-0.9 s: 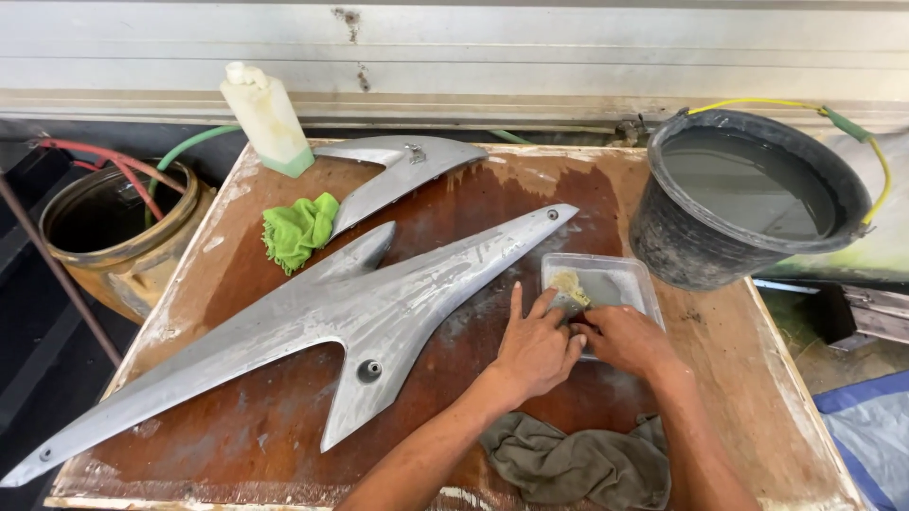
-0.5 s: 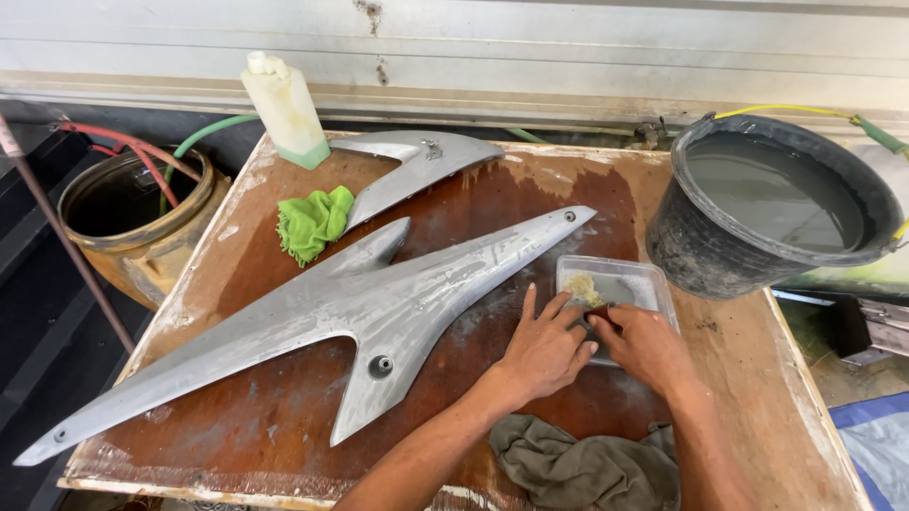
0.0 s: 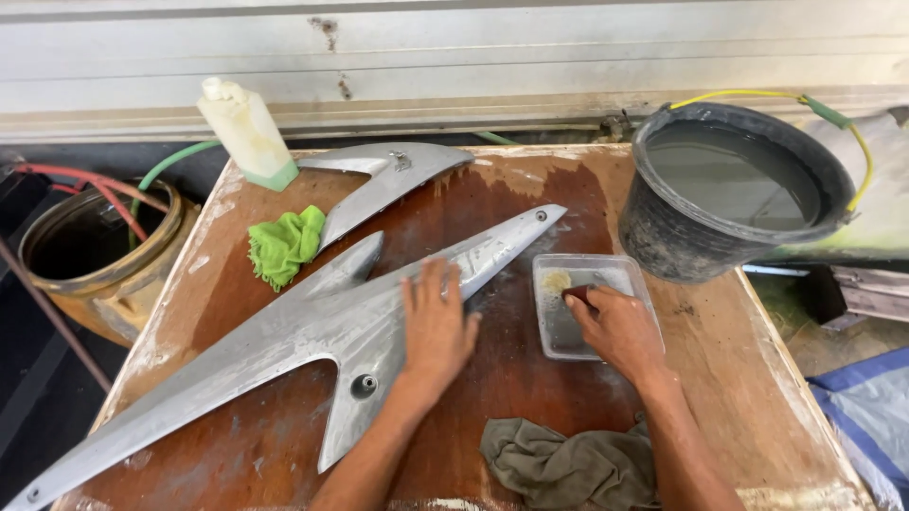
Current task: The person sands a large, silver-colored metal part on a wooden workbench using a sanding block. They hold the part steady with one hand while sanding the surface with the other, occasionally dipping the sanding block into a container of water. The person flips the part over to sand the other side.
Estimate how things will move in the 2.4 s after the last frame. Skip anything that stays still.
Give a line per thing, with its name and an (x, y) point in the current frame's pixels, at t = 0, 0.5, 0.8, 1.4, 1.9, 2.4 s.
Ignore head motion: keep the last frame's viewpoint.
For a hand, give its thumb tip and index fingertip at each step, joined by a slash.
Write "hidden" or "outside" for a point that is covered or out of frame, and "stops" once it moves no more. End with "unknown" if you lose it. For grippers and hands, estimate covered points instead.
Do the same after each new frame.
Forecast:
large silver fairing panel: (339, 321) (320, 333) (292, 355) (297, 360) (294, 364) (294, 366)
dark red sanding block: (575, 295) (557, 281) (532, 281) (490, 293) (494, 254) (480, 262)
left hand: (477, 318)/(458, 268) (443, 330)/(427, 260) (422, 357)/(412, 278) (447, 282)/(428, 283) (432, 276)/(413, 290) (423, 270)/(412, 288)
right hand: (570, 303)/(595, 323) (551, 290)/(577, 317) (523, 295)/(544, 322) (479, 313)/(488, 312) (485, 280)/(499, 282) (468, 288)/(481, 280)

